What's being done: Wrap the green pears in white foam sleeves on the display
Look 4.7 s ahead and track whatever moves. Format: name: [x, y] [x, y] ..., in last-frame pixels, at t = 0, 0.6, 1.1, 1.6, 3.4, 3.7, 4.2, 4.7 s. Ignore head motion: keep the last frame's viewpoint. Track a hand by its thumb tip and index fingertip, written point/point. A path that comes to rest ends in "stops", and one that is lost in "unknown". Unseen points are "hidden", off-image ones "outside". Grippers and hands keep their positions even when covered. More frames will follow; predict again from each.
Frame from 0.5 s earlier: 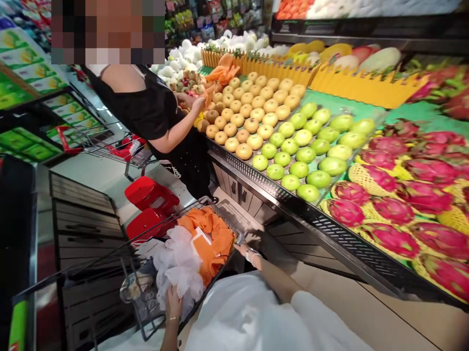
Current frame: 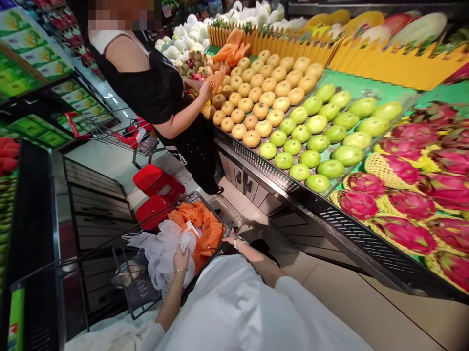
white foam sleeve: hidden [215, 223] [276, 199] [306, 177] [259, 125] [253, 137] stops
left hand: [186, 248]/[186, 247] [213, 223]/[213, 218] [271, 192]/[272, 192] [299, 178]/[292, 168] unknown

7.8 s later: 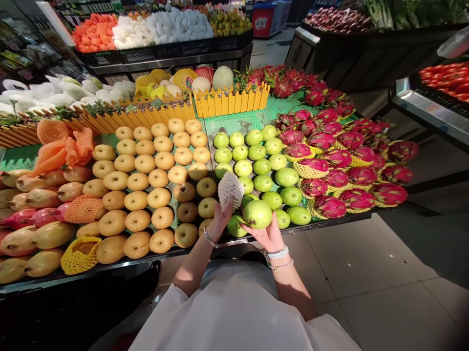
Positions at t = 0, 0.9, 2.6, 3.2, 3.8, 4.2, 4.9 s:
white foam sleeve: [230, 191] [241, 192] hidden [245, 193] [236, 193] [231, 196] [221, 199]
green pear: [257, 214] [248, 220] hidden [241, 217] [237, 218] [237, 219] [232, 221]
left hand: [226, 200]/[236, 197] [224, 181]/[221, 176] unknown
right hand: [273, 207]/[247, 204] [256, 210]/[245, 201] unknown

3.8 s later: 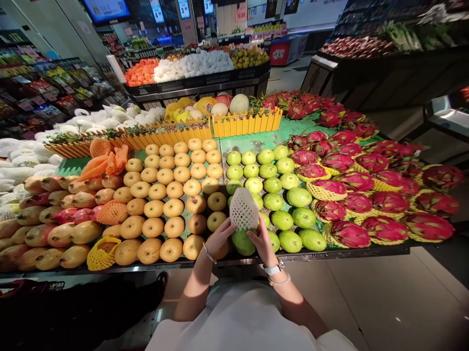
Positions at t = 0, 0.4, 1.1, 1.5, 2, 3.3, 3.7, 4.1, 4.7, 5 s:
white foam sleeve: [244, 209] [239, 211] [230, 213] [233, 215] [227, 211] [242, 203] [243, 207] [237, 220] [231, 221] [230, 220]
green pear: [244, 234] [244, 235] [239, 236] [229, 231] [230, 229] [243, 221] [244, 225] [237, 236] [231, 238] [229, 235]
left hand: [239, 225]/[243, 215] [241, 234]/[240, 217] [245, 258]/[236, 224] [229, 248]/[226, 219] [226, 243]/[219, 225] [234, 227]/[236, 222] [239, 245]/[236, 220] [236, 256]/[222, 239] [226, 254]/[215, 242] [221, 247]/[220, 236]
right hand: [247, 228]/[253, 208] [250, 224]/[252, 209] [250, 221]/[249, 221] [249, 232]/[249, 237] [230, 243]/[240, 218] unknown

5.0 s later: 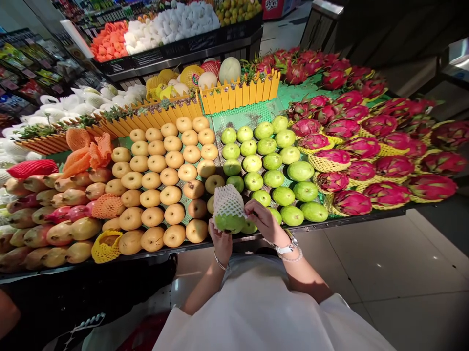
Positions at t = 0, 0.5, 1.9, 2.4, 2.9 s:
white foam sleeve: [229, 203] [232, 200] [239, 207] [239, 212] [256, 220]
green pear: [229, 217] [233, 215] hidden hidden [256, 225]
left hand: [222, 231]/[220, 220] [239, 231]/[219, 218] unknown
right hand: [246, 214]/[247, 220] [252, 207]/[251, 213] [259, 218]/[256, 222] [263, 231]/[257, 236] [282, 216]/[259, 197]

